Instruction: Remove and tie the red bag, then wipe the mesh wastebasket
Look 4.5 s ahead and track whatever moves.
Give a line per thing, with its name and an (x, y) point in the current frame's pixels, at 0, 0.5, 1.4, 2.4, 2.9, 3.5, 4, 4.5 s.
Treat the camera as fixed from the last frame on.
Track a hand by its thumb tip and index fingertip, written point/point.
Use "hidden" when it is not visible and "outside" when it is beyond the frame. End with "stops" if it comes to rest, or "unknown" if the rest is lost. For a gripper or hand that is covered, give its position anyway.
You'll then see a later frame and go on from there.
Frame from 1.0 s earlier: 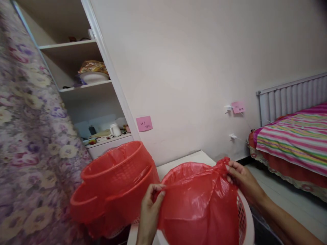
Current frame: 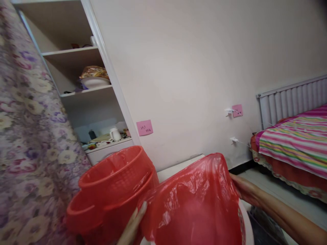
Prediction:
red plastic bag: (193, 205) (192, 202) (190, 209) (196, 211) (197, 200) (195, 203) (190, 199) (195, 210)

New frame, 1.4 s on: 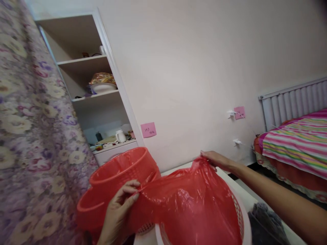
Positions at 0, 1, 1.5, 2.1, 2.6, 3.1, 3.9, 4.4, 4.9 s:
red plastic bag: (193, 204) (199, 206) (200, 196) (198, 197) (193, 195) (198, 204) (202, 208) (203, 207) (204, 205)
left hand: (136, 191)/(133, 194) (142, 218)/(143, 196) (143, 190)/(144, 188) (144, 194)/(144, 193) (155, 216)/(155, 196) (173, 187)/(173, 177) (195, 180)/(192, 172) unknown
right hand: (202, 153)/(202, 164) (205, 174)/(201, 173) (213, 144)/(208, 142) (220, 149)/(215, 149) (223, 189)/(214, 175) (197, 178)/(191, 173) (185, 173)/(184, 167) unknown

